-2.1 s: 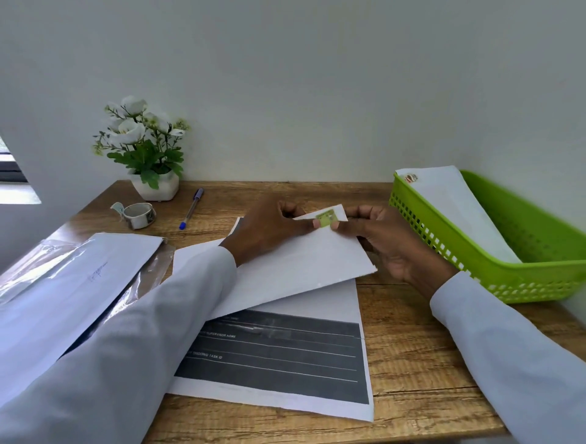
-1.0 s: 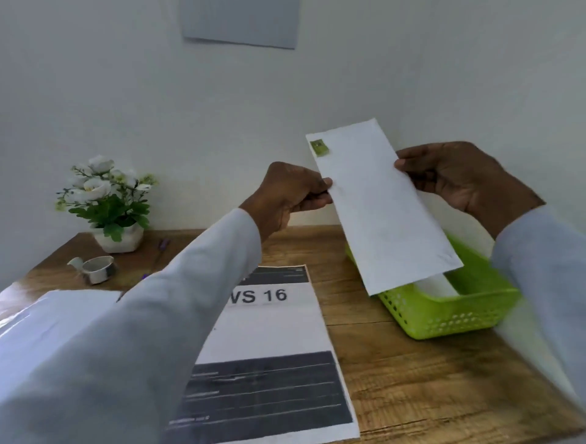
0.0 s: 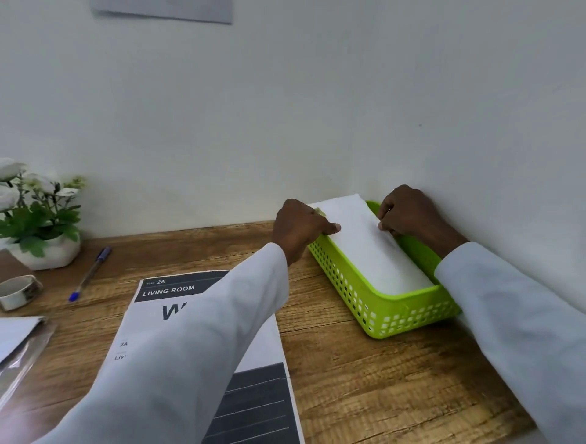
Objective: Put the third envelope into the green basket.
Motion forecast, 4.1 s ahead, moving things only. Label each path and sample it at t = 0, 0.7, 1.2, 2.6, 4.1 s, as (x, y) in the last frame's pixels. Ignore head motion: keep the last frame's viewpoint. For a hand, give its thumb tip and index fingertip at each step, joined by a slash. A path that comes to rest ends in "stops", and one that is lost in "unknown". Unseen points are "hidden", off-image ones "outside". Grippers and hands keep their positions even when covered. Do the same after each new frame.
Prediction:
printed WS 16 document: (247, 362) (247, 362) (214, 364) (197, 317) (146, 295)
left hand: (343, 231)/(313, 230) (205, 265)/(183, 274) (156, 337)/(138, 315) (125, 297)/(134, 279) (124, 299)/(127, 265)
right hand: (383, 228)/(382, 223) (227, 285)/(232, 274) (209, 321)/(252, 298) (230, 280)/(231, 266) (232, 236)/(225, 215)

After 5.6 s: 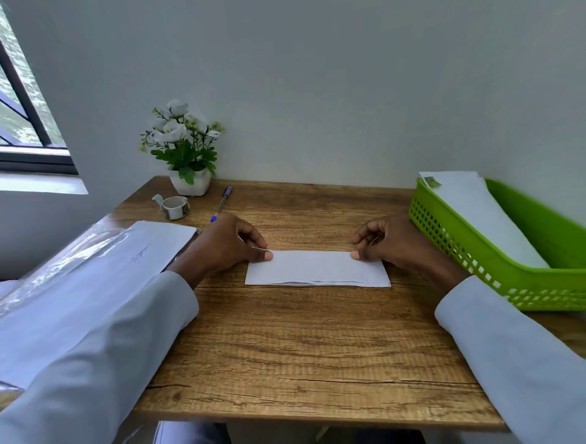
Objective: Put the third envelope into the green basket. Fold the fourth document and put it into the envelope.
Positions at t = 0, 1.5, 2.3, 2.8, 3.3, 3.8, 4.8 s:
printed WS 16 document: (316, 268) (331, 273) stops
white envelope with blue signature: (96, 286) (128, 286) (178, 250) (233, 242) (245, 249) (238, 256) (236, 260)
left hand: (271, 255)/(267, 248) (169, 270)/(132, 227) (245, 258)/(214, 179) (294, 271)/(285, 189) (306, 274)/(293, 197) stops
right hand: (351, 258)/(353, 243) (169, 240)/(186, 217) (229, 211)/(235, 200) (302, 223)/(309, 216) (301, 229)/(314, 222) (303, 232)/(313, 220) (298, 239)/(309, 220)

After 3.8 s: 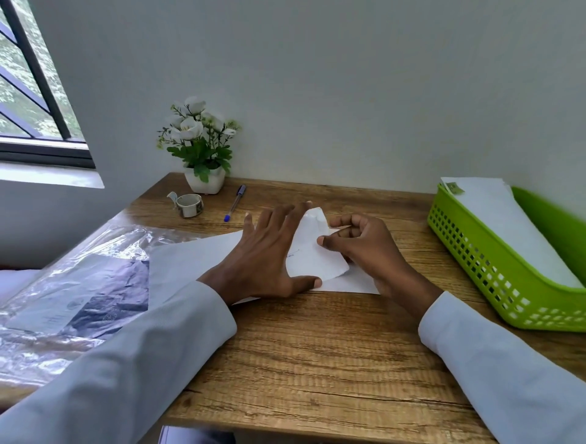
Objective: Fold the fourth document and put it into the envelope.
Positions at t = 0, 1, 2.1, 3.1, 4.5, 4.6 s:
printed WS 16 document: (350, 283) (350, 283) (350, 283) (332, 266) (331, 272) (331, 272)
white envelope with blue signature: (252, 258) (249, 262) (290, 234) (251, 228) (247, 213) (249, 217)
left hand: (321, 280)/(310, 201) (322, 282)/(310, 203) (312, 279)/(307, 189) (275, 256)/(268, 194) (264, 244)/(254, 181) (268, 250)/(262, 184)
right hand: (319, 236)/(328, 224) (313, 244)/(325, 223) (343, 219)/(329, 212) (340, 257)/(341, 229) (339, 276)/(340, 270) (325, 268)/(339, 271)

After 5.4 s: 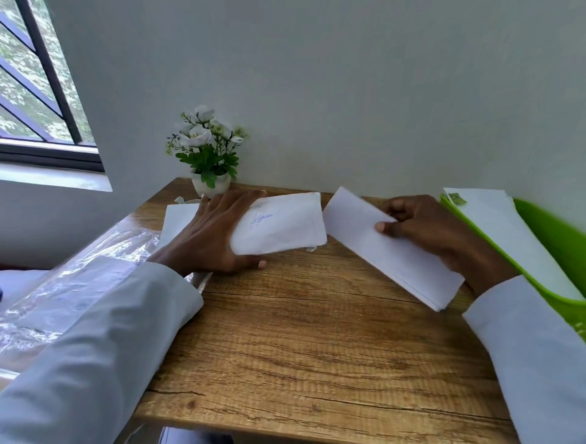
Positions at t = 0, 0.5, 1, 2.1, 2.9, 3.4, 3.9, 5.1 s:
printed WS 16 document: (392, 247) (389, 259) (372, 254) hidden hidden hidden hidden hidden
white envelope with blue signature: (245, 227) (249, 229) (252, 233) (263, 233) (261, 243) (303, 303) (327, 306) (337, 323)
left hand: (267, 262)/(260, 191) (275, 267)/(268, 191) (280, 267)/(282, 197) (295, 267)/(295, 197) (327, 245)/(287, 181) (310, 224)/(303, 221) (307, 216)/(296, 209) (300, 224)/(291, 238)
right hand: (376, 226)/(370, 218) (362, 233)/(349, 228) (343, 236)/(342, 223) (337, 238)/(327, 231) (337, 210)/(341, 201) (351, 221)/(348, 218) (353, 212)/(366, 198) (345, 225)/(347, 224)

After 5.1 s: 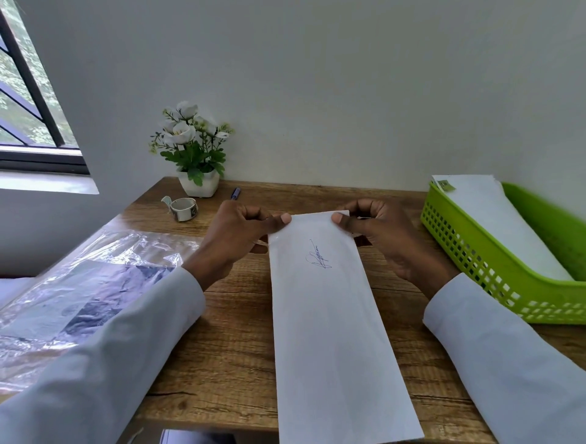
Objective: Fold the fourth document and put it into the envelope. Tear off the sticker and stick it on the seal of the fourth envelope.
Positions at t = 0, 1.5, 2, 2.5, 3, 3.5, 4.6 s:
white envelope with blue signature: (331, 316) (300, 272) (299, 278) stops
small teal sticker: hidden hidden hidden hidden hidden (179, 208) (256, 198)
left hand: (288, 218)/(280, 233) (225, 254)/(217, 248) (206, 235)/(201, 232) (146, 204)/(146, 197) (161, 210)/(164, 190) (173, 211)/(176, 201) (202, 201)/(206, 194)
right hand: (334, 217)/(336, 216) (354, 256)/(353, 242) (325, 211)/(332, 212) (207, 204)/(209, 202) (182, 211)/(176, 205) (182, 211)/(175, 200) (262, 209)/(259, 193)

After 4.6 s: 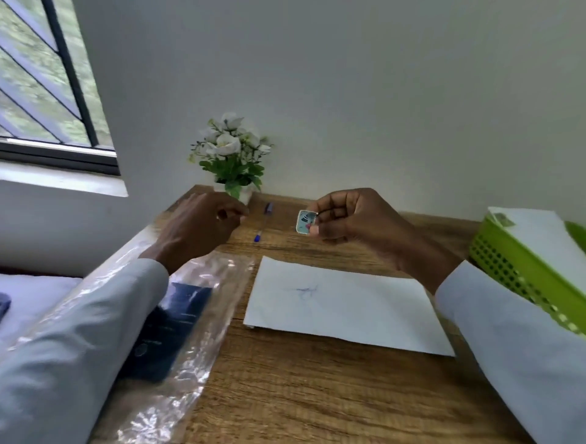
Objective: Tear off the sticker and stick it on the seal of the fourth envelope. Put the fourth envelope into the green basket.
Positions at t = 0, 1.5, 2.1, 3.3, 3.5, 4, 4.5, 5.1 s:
white envelope with blue signature: (346, 305) (324, 300) (322, 300) (334, 300) (338, 303) (342, 281) (398, 202) (574, 220)
small teal sticker: (307, 222) (410, 285) (410, 287) (410, 284) (413, 270) (423, 240) (423, 116) (538, 146)
left hand: (243, 218)/(248, 210) (413, 304)/(407, 283) (409, 300)/(412, 291) (371, 294)/(365, 271) (367, 285)/(351, 281) (343, 255)/(334, 256) (378, 192)/(380, 196) (563, 225)/(561, 227)
right hand: (314, 234)/(309, 216) (413, 283)/(414, 282) (408, 289)/(414, 280) (399, 297)/(402, 280) (408, 282)/(407, 267) (421, 252)/(411, 240) (467, 210)/(466, 205) outside

